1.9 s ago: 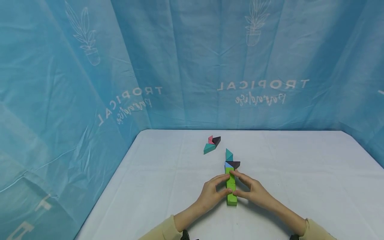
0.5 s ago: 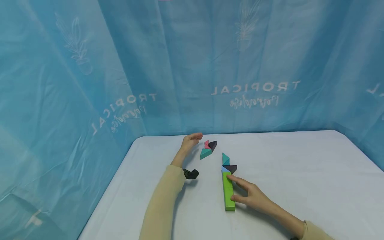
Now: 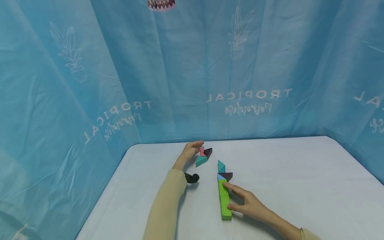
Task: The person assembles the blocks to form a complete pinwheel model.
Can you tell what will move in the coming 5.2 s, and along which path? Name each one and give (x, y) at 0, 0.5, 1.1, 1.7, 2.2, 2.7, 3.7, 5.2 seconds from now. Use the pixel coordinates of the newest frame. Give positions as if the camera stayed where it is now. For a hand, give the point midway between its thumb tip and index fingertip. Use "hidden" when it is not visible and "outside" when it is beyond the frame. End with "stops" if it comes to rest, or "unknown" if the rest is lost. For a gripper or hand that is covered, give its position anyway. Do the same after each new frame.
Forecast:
small pink triangle block: (202, 149) (202, 150) (202, 149) (201, 148) (200, 140) (209, 144) (211, 159) (210, 170)
left hand: (197, 145) (199, 149) (199, 149) (196, 144) (197, 137) (205, 140) (207, 156) (205, 165)

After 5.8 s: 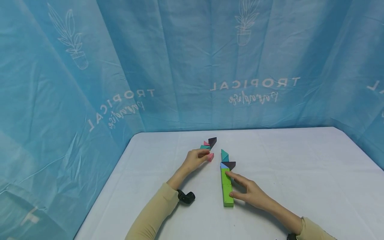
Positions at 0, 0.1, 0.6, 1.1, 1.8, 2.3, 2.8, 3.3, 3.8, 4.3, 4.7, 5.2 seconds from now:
small pink triangle block: (210, 157) (210, 157) (211, 156) (211, 157) (211, 158) (211, 159) (214, 159) (218, 156) stops
left hand: (206, 153) (206, 153) (211, 154) (210, 155) (208, 157) (208, 158) (210, 157) (213, 154) (214, 154) (200, 142) (199, 146) (199, 146)

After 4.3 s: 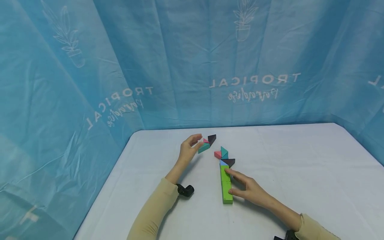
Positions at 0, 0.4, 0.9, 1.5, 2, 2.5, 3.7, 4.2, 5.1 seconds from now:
teal triangle block: (204, 147) (204, 146) (204, 147) (200, 144) (207, 145) (211, 152) (214, 157) stops
left hand: (199, 140) (198, 144) (198, 144) (195, 141) (201, 143) (206, 149) (210, 154) (210, 153) (198, 138)

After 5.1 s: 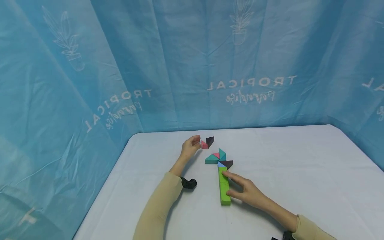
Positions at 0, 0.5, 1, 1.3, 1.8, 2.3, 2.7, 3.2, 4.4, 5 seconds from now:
small pink triangle block: (204, 145) (204, 144) (203, 144) (201, 142) (211, 150) (210, 174) (209, 174) (210, 173) (211, 168) (215, 164)
left hand: (196, 140) (199, 141) (197, 141) (196, 139) (207, 148) (206, 169) (208, 171) (210, 172) (206, 167) (210, 164)

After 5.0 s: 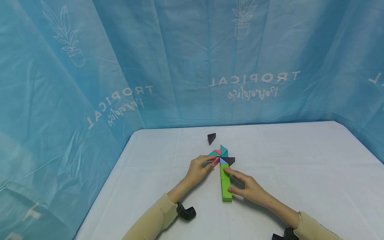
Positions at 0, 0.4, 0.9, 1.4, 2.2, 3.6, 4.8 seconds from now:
dark brown triangle block: (211, 138) (211, 138) (211, 138) (211, 138) (212, 137) (217, 131) (216, 162)
left hand: (211, 161) (213, 160) (212, 159) (202, 134) (206, 136) (211, 131) (211, 162)

